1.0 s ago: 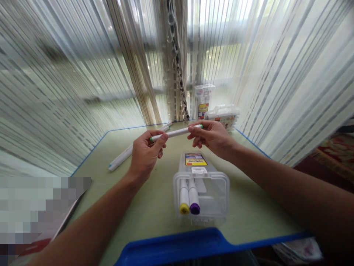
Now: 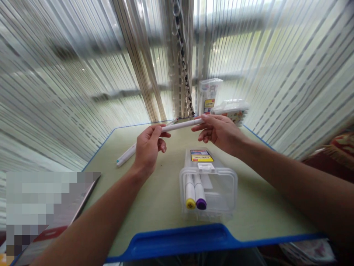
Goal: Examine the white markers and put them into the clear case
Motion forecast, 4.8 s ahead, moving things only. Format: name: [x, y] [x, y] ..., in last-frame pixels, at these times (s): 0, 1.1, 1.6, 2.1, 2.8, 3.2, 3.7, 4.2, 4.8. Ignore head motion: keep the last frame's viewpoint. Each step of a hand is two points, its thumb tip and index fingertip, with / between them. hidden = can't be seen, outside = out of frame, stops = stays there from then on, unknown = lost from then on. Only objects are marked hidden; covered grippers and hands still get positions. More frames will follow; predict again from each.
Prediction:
left hand: [164, 126]/[166, 128] [166, 127]/[166, 129] [168, 128]/[167, 127] [174, 131]/[170, 132] [162, 127]/[166, 128] [171, 130]/[169, 129] [175, 132]/[171, 132] [168, 128]/[167, 129] [168, 128]/[166, 125]
right hand: [200, 117]/[195, 121] [197, 118]/[195, 121] [200, 117]/[195, 119] [194, 122]/[198, 124] [202, 119]/[196, 120] [195, 120]/[196, 122] [193, 124]/[197, 126] [197, 120]/[196, 121] [199, 122]/[196, 123]

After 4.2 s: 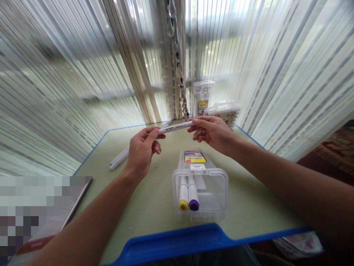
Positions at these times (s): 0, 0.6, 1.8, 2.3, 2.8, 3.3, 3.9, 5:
left hand: [162, 130]/[161, 131] [161, 130]/[160, 127] [172, 136]/[169, 130] [161, 132]/[158, 131] [162, 136]/[161, 133] [162, 136]/[160, 132] [171, 137]/[166, 131] [161, 135]/[161, 132]
right hand: [190, 121]/[190, 123] [193, 123]/[190, 124] [190, 127]/[189, 128] [190, 122]/[194, 123] [185, 140]/[187, 128] [186, 136]/[187, 126] [193, 130]/[192, 126] [182, 137]/[180, 127]

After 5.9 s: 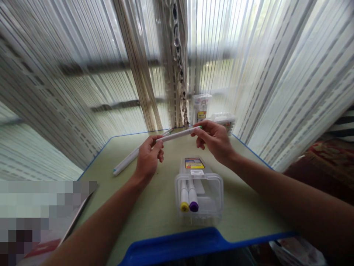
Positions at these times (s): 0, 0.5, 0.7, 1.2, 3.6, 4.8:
white marker with green ends: [178, 134] [179, 135] [177, 137] [175, 136] [234, 240] [203, 209]
left hand: [164, 141]/[165, 139] [163, 139]/[164, 147] [163, 142]/[164, 142] [155, 143]/[158, 139] [172, 158]/[178, 149] [173, 159]/[178, 149]
right hand: [192, 129]/[194, 129] [191, 130]/[192, 132] [191, 130]/[192, 132] [189, 138]/[187, 133] unknown

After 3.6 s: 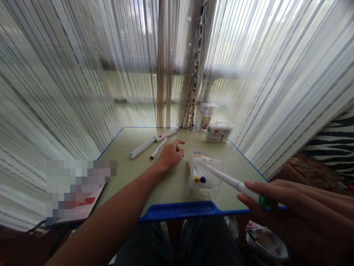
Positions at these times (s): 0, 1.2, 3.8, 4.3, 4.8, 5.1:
white marker with green ends: [232, 182] [210, 177] [206, 172] stops
left hand: [181, 151]/[185, 144] [181, 151]/[185, 144] [183, 151]/[184, 146] [184, 151]/[185, 149] stops
right hand: [253, 209]/[255, 190] [219, 190]/[211, 182] [233, 122]/[224, 121] [206, 142]/[203, 144] [202, 145]/[199, 148] [203, 145]/[199, 145]

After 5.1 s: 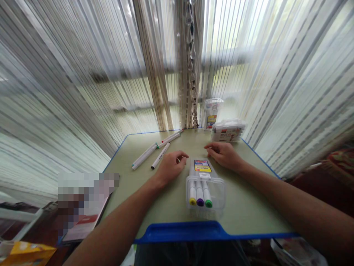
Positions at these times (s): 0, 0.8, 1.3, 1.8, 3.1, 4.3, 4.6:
white marker with black ends: [160, 156] [161, 153] [162, 151] [181, 143] [190, 144] stops
left hand: [184, 159]/[188, 159] [170, 150]/[170, 146] [163, 152]/[163, 153] [179, 147]/[182, 144] [183, 148]/[181, 145] stops
right hand: [207, 150]/[203, 150] [207, 150]/[203, 149] [206, 150]/[201, 149] [193, 139]/[191, 130] [198, 146]/[198, 141] [200, 144]/[200, 142] [198, 146]/[199, 144]

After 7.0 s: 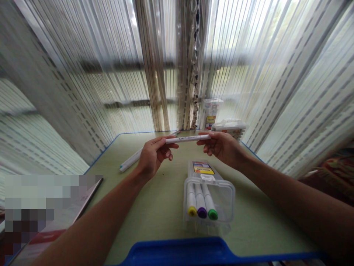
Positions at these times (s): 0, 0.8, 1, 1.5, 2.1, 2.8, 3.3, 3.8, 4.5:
left hand: [168, 139]/[176, 138] [176, 142]/[177, 139] [179, 145]/[178, 143] [182, 147]/[179, 145] [173, 138]/[176, 139] [169, 137]/[175, 138] [179, 144]/[177, 143] [183, 147]/[178, 146] [174, 140]/[177, 140]
right hand: [208, 135]/[200, 135] [203, 139]/[199, 137] [200, 143]/[198, 141] [200, 143]/[199, 142] [205, 135]/[200, 135] [208, 135]/[200, 134] [201, 140]/[200, 140] [198, 144]/[199, 143] [202, 138]/[201, 138]

